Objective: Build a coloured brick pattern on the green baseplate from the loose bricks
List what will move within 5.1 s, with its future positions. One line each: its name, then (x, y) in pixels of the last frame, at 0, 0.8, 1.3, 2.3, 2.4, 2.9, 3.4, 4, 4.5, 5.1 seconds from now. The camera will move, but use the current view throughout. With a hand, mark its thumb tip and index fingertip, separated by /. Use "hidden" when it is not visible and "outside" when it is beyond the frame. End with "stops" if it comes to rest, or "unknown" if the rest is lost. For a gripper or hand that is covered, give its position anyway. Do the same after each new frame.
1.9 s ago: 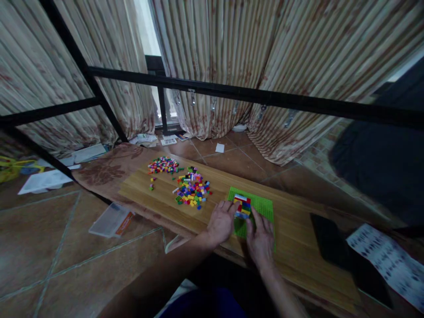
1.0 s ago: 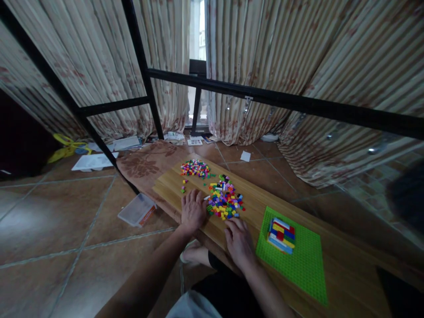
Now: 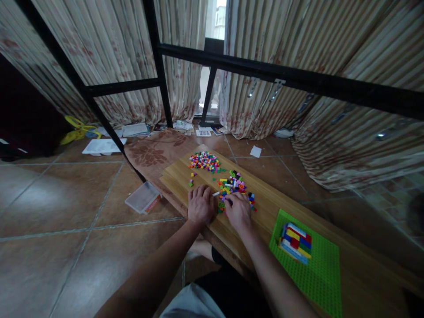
lime green brick: hidden hidden hidden hidden hidden (258, 224) (297, 236) (297, 237) (292, 234) (293, 236)
left hand: (212, 197)/(213, 190) (212, 196)/(212, 188) (213, 195)/(213, 187) (223, 206)/(222, 199) (224, 206)/(225, 202) (259, 228)/(257, 222) (291, 239)/(296, 233) (290, 241)/(293, 236) (289, 230)/(285, 234) (290, 232)/(288, 236)
right hand: (227, 199)/(224, 199) (228, 202)/(223, 200) (231, 203)/(225, 201) (243, 219)/(240, 216) (243, 221)/(241, 216) (261, 238)/(256, 230) (323, 287)/(313, 276) (330, 283)/(319, 272) (318, 247)/(311, 243) (308, 244)/(303, 240)

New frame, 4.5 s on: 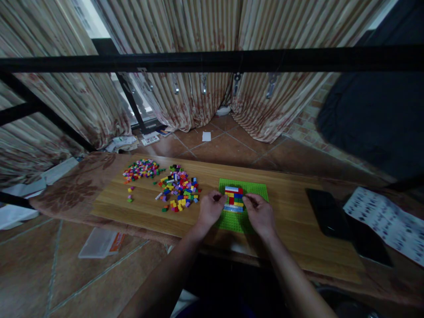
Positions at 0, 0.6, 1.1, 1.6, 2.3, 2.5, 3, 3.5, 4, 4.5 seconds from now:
left hand: (225, 196)/(224, 201) (227, 197)/(226, 202) (226, 197)/(226, 201) (220, 192)/(222, 199) (211, 206)/(215, 208) (198, 215)/(202, 214) (175, 215)/(180, 214) (181, 218)/(185, 209) (180, 215)/(183, 213) (178, 213)/(181, 209)
right hand: (245, 198)/(244, 197) (240, 199)/(241, 197) (241, 198)/(240, 197) (246, 196)/(243, 193) (231, 212)/(228, 202) (218, 222)/(212, 214) (197, 202)/(195, 196) (192, 194)/(188, 192) (191, 196)/(189, 198) (184, 188)/(181, 186)

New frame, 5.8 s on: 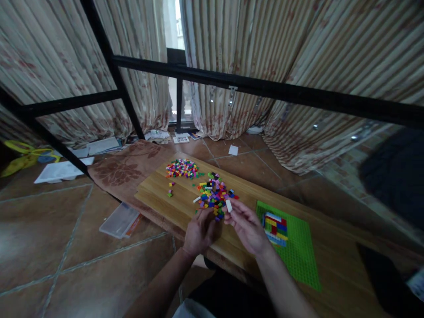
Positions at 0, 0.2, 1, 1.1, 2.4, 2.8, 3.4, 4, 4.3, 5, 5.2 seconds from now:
white brick: (229, 206) (242, 229) (279, 249) (280, 249) (282, 240) (280, 238) (281, 235) stops
left hand: (214, 222)/(215, 211) (223, 227)/(223, 216) (275, 251)/(277, 251) (277, 252)/(280, 252) (271, 249)/(278, 233) (269, 249)/(276, 233) (269, 246)/(275, 233) (258, 244)/(261, 228) (213, 229)/(215, 220) (207, 220)/(208, 219) (207, 220)/(208, 216)
right hand: (232, 212)/(228, 200) (244, 237)/(240, 223) (286, 254)/(282, 248) (289, 253)/(284, 248) (291, 238)/(285, 236) (289, 237)/(285, 236) (288, 232)/(283, 235) (311, 245)/(301, 246) (284, 257)/(276, 257) (221, 226)/(218, 220) (220, 218)/(216, 216)

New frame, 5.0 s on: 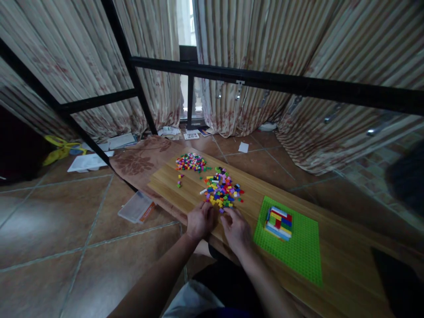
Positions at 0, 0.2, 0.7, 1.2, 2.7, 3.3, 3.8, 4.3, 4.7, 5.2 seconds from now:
yellow brick: hidden hidden hidden hidden (267, 244) (285, 236) stops
left hand: (212, 210)/(213, 209) (212, 210)/(213, 207) (213, 211)/(214, 208) (214, 211)/(214, 209) (265, 240)/(268, 242) (283, 238)/(284, 236) (278, 233)/(282, 233) (278, 231)/(279, 229) (279, 228)/(278, 231) (276, 226)/(277, 229)
right hand: (224, 217)/(222, 211) (224, 209)/(220, 207) (217, 187)/(216, 184) (220, 188)/(217, 186) (265, 245)/(261, 236) (292, 239)/(289, 238) (293, 238)/(288, 235) (292, 235)/(289, 233) (291, 231)/(291, 231) (302, 235)/(300, 235)

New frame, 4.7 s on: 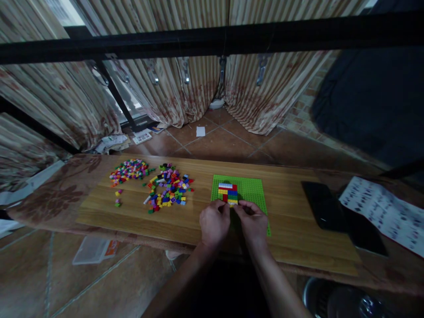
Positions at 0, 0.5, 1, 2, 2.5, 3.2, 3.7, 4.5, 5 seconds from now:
narrow white brick: (147, 200) (147, 200) (147, 200) hidden hidden (170, 207) (210, 206) (217, 206) hidden
white brick: hidden hidden hidden hidden hidden (203, 217) (220, 203) stops
left hand: (227, 205)/(228, 208) (222, 205)/(225, 207) (165, 214)/(159, 204) (158, 214)/(155, 203) (145, 205)/(146, 198) (167, 211)/(173, 206) (205, 209)/(213, 206) (211, 218)/(220, 202) (212, 215)/(220, 201)
right hand: (236, 204)/(239, 202) (243, 204)/(245, 203) (209, 233)/(209, 229) (163, 183)/(162, 181) (164, 183)/(161, 181) (207, 219)/(203, 218) (225, 204)/(222, 205) (225, 213)/(224, 201) (225, 212)/(224, 201)

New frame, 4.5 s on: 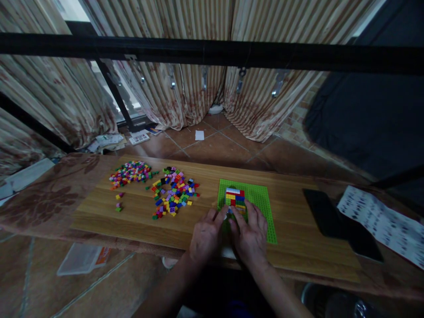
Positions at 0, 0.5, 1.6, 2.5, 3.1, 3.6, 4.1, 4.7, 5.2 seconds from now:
left hand: (219, 224)/(228, 208) (220, 222)/(227, 207) (226, 213)/(231, 206) (227, 212)/(232, 210) (226, 210)/(232, 209) (225, 202)/(228, 193) (224, 195)/(219, 186) (227, 198)/(224, 187) (233, 219)/(231, 199)
right hand: (233, 220)/(232, 207) (233, 218)/(231, 207) (244, 220)/(239, 212) (239, 220)/(233, 209) (241, 219)/(234, 208) (251, 196)/(243, 189) (242, 188)/(237, 181) (235, 194)/(232, 186) (281, 223)/(275, 214)

